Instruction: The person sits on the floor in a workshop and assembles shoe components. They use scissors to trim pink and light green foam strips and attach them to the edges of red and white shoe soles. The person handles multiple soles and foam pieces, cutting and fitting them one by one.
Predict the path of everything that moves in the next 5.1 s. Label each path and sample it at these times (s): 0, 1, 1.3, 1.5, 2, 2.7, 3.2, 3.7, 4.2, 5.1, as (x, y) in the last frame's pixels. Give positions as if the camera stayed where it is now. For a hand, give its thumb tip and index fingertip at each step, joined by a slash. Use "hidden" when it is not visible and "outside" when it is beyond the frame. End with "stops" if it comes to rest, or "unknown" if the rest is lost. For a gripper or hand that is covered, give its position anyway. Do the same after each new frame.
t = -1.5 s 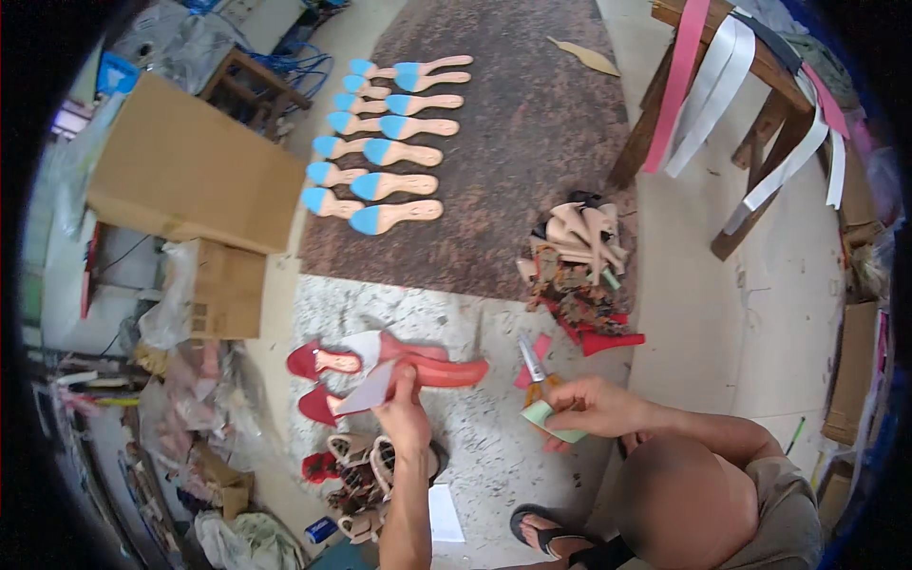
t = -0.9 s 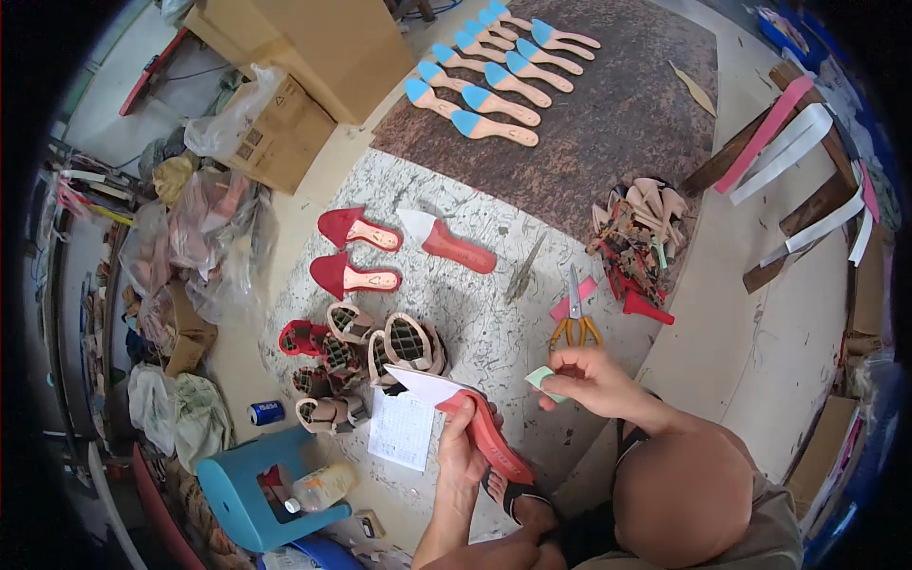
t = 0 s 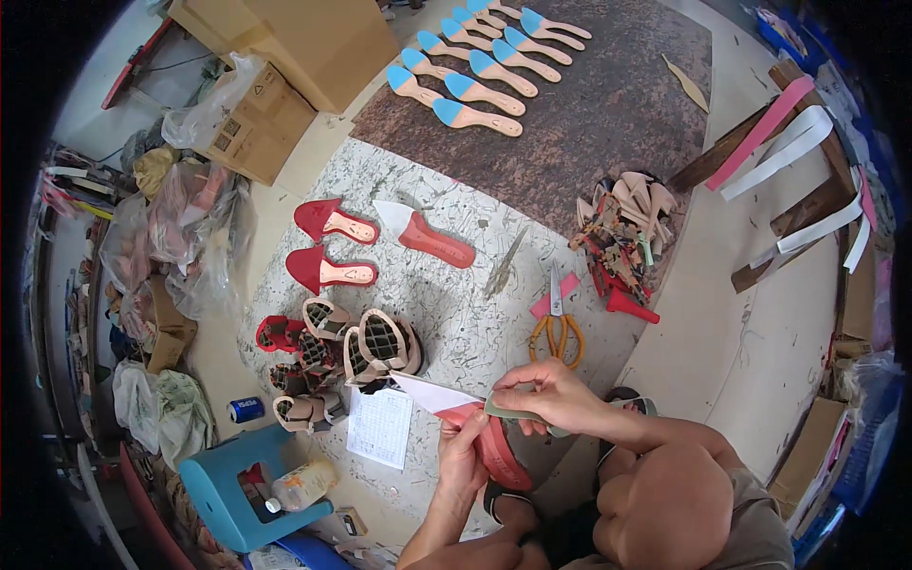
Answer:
red and white shoe sole: (470, 422) (471, 430) (469, 436) (448, 443) (423, 478) (409, 470) (423, 451) (430, 442) (447, 423) (454, 412)
light green foam strip: (516, 413) (592, 391) (591, 380) (588, 401) (592, 400) (451, 448) (447, 430) (453, 418) (578, 392) (585, 390)
left hand: (475, 412)/(479, 405) (485, 424)/(481, 407) (485, 428)/(473, 413) (468, 435)/(457, 421) (466, 456)/(438, 439) (446, 459)/(435, 454) (448, 434)/(438, 428) (453, 421)/(444, 414) (452, 408)/(452, 398) (433, 412)/(391, 383)
right hand: (497, 399)/(492, 402) (495, 422)/(488, 409) (491, 430)/(486, 412) (487, 433)/(482, 418) (487, 452)/(490, 442) (481, 452)/(473, 440) (479, 435)/(485, 430) (481, 427)/(493, 423) (476, 405)/(485, 401) (492, 405)/(495, 400)

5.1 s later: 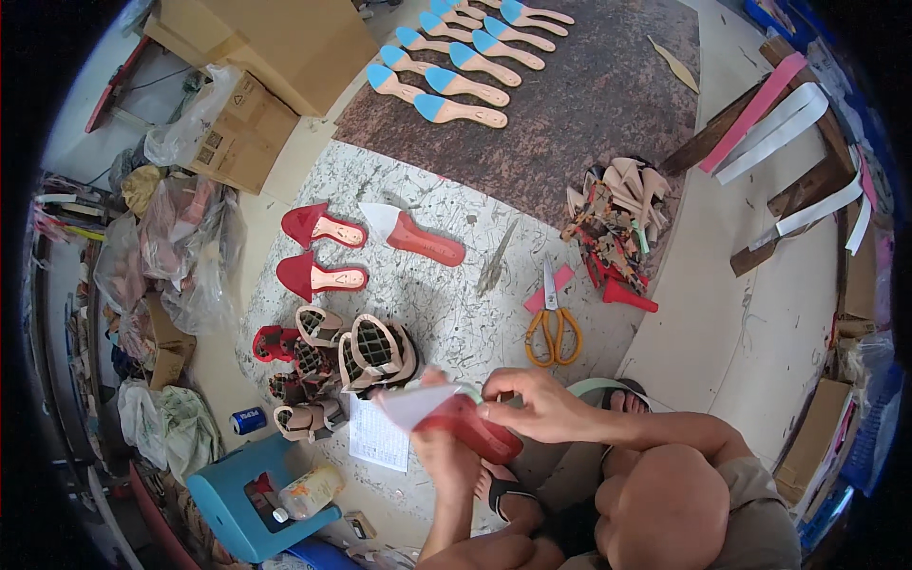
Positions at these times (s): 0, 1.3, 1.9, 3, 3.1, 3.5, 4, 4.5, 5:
red and white shoe sole: (449, 416) (365, 415) (381, 406) (443, 390) (431, 394) (440, 389) (508, 448) (492, 464) (494, 456)
light green foam strip: (581, 388) (442, 419) (447, 415) (535, 455) (535, 445) (493, 406) (529, 435) (503, 404) (501, 419)
left hand: (427, 418)/(384, 390) (357, 399)/(373, 392) (377, 398)/(417, 406) (459, 392)/(481, 386) (447, 394)/(477, 392) (426, 398)/(447, 382) (508, 466)/(499, 450) (477, 450)/(499, 452) (463, 427)/(494, 433)
right hand: (485, 408)/(490, 402) (505, 450)/(486, 432) (480, 427)/(480, 419) (433, 360)/(438, 349) (428, 363)/(428, 341) (499, 406)/(487, 393) (534, 432)/(562, 414) (523, 383)/(521, 390) (517, 423)/(523, 422)

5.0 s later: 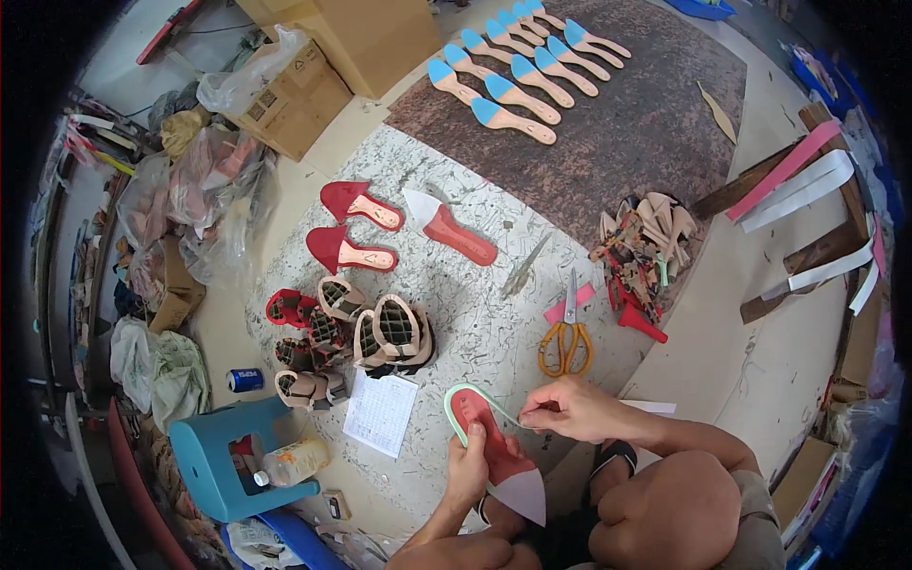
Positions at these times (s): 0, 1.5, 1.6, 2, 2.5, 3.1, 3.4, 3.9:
red and white shoe sole: (494, 452) (486, 436) (487, 437) (464, 428) (455, 431) (438, 429) (434, 425) (424, 432)
light green foam strip: (509, 416) (492, 423) (493, 422) (516, 419) (512, 431) (500, 436) (502, 430) (502, 376)
left hand: (470, 418)/(498, 431) (458, 401)/(488, 412) (463, 401)/(489, 412) (467, 409)/(487, 409) (444, 408)/(463, 411) (422, 409)/(442, 411) (425, 407)/(441, 406) (402, 406)/(424, 413)
right hand: (525, 422)/(529, 422) (507, 436)/(515, 429) (507, 436)/(515, 429) (521, 433)/(517, 417) (544, 445)/(557, 442) (526, 484)/(543, 455) (525, 484)/(536, 455) (534, 331)/(543, 331)

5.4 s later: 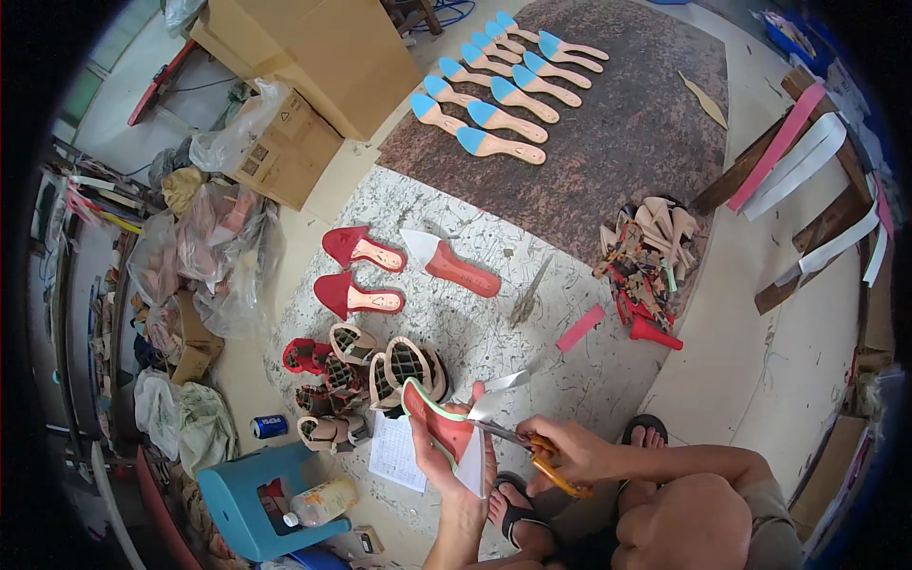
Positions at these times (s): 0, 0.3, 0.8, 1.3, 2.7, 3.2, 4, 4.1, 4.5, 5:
red and white shoe sole: (446, 432) (450, 435) (447, 446) (470, 448) (511, 432) (532, 449) (529, 459) (529, 463) (507, 430) (487, 440)
light green foam strip: (502, 383) (506, 390) (477, 398) stops
yellow-handled scissors: (536, 452) (534, 455) (550, 445) (539, 474) stops
left hand: (413, 417)/(419, 383) (408, 418)/(424, 396) (422, 426)/(455, 424) (467, 433)/(477, 441) (493, 417)/(516, 429) (546, 436)/(548, 437) (519, 450)/(547, 439) (511, 455)/(548, 438) (527, 451)/(502, 417) (526, 451)/(504, 428)
right hand: (527, 493)/(521, 437) (525, 488)/(526, 436) (560, 452)/(554, 430) (511, 446)/(520, 438) (509, 408)/(514, 406) (493, 380)/(481, 376) (501, 413)/(502, 392) (510, 415)/(506, 397) (545, 373)/(528, 397) (524, 426)/(529, 422)

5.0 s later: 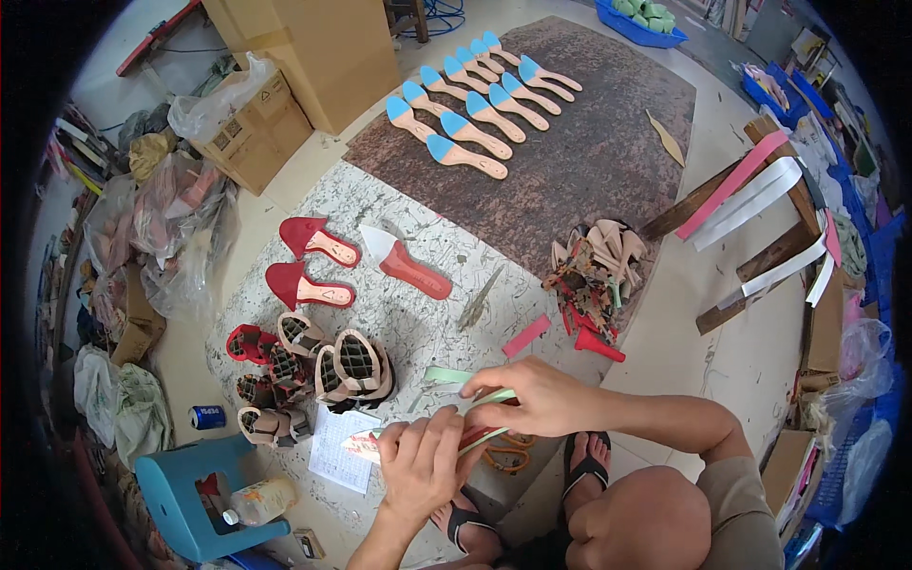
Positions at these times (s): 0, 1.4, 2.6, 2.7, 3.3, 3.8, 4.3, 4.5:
red and white shoe sole: (442, 430) (446, 424) (396, 420) (396, 418) (467, 417) (442, 427) (475, 260) (485, 270)
left hand: (479, 444)/(460, 418) (428, 423)/(461, 441) (364, 415)/(390, 400) (364, 414)/(392, 402) (446, 420)/(472, 443) (459, 432)/(434, 445) (393, 413)/(390, 402) (416, 419)/(413, 413)
right hand: (480, 415)/(483, 414) (456, 409)/(445, 410) (452, 440)/(451, 428) (451, 442)/(452, 428) (440, 359)/(432, 375) (466, 426)/(458, 396) (493, 305)/(502, 270) (455, 361)/(439, 336)

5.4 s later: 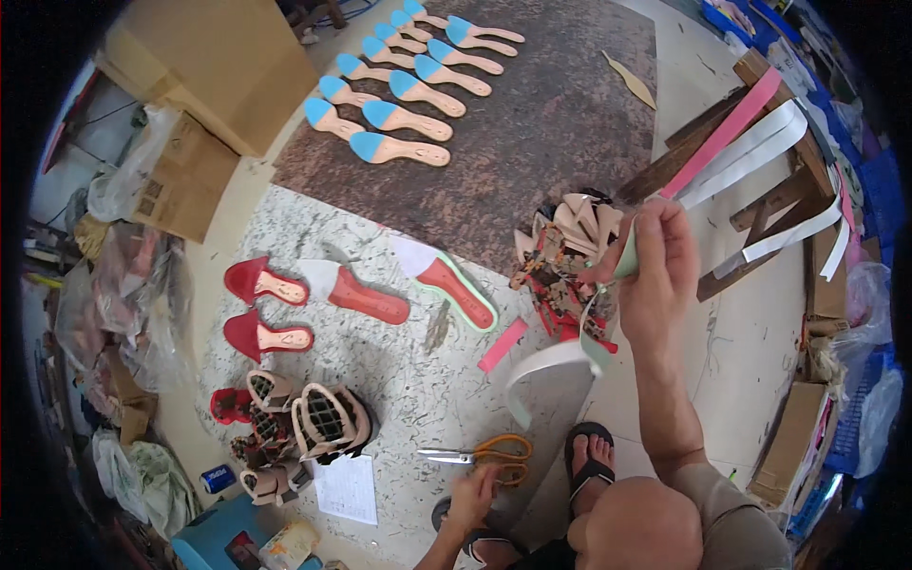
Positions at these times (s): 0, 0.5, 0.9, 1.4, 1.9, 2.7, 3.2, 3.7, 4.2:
red and white shoe sole: (355, 294) (355, 294) (355, 294) (344, 296) (350, 384) (402, 514) (411, 515) (413, 521) (393, 523)
light green foam strip: (587, 335) (523, 386) (535, 371) (475, 430) (486, 437) (431, 503) (424, 509) (413, 508) (394, 501)
left hand: (497, 472)/(500, 470) (508, 395)/(512, 377) (502, 452)/(502, 442) (329, 278)/(320, 276) (349, 369)/(339, 356) (401, 496)/(413, 479) (413, 501)/(410, 482) (415, 505)/(402, 486) (383, 504)/(380, 494)
right hand: (654, 217)/(641, 218) (513, 334)/(504, 327) (564, 246)/(557, 242) (494, 507)/(479, 515) (474, 427)/(466, 425) (406, 485)/(404, 483) (415, 498)/(416, 488) stops

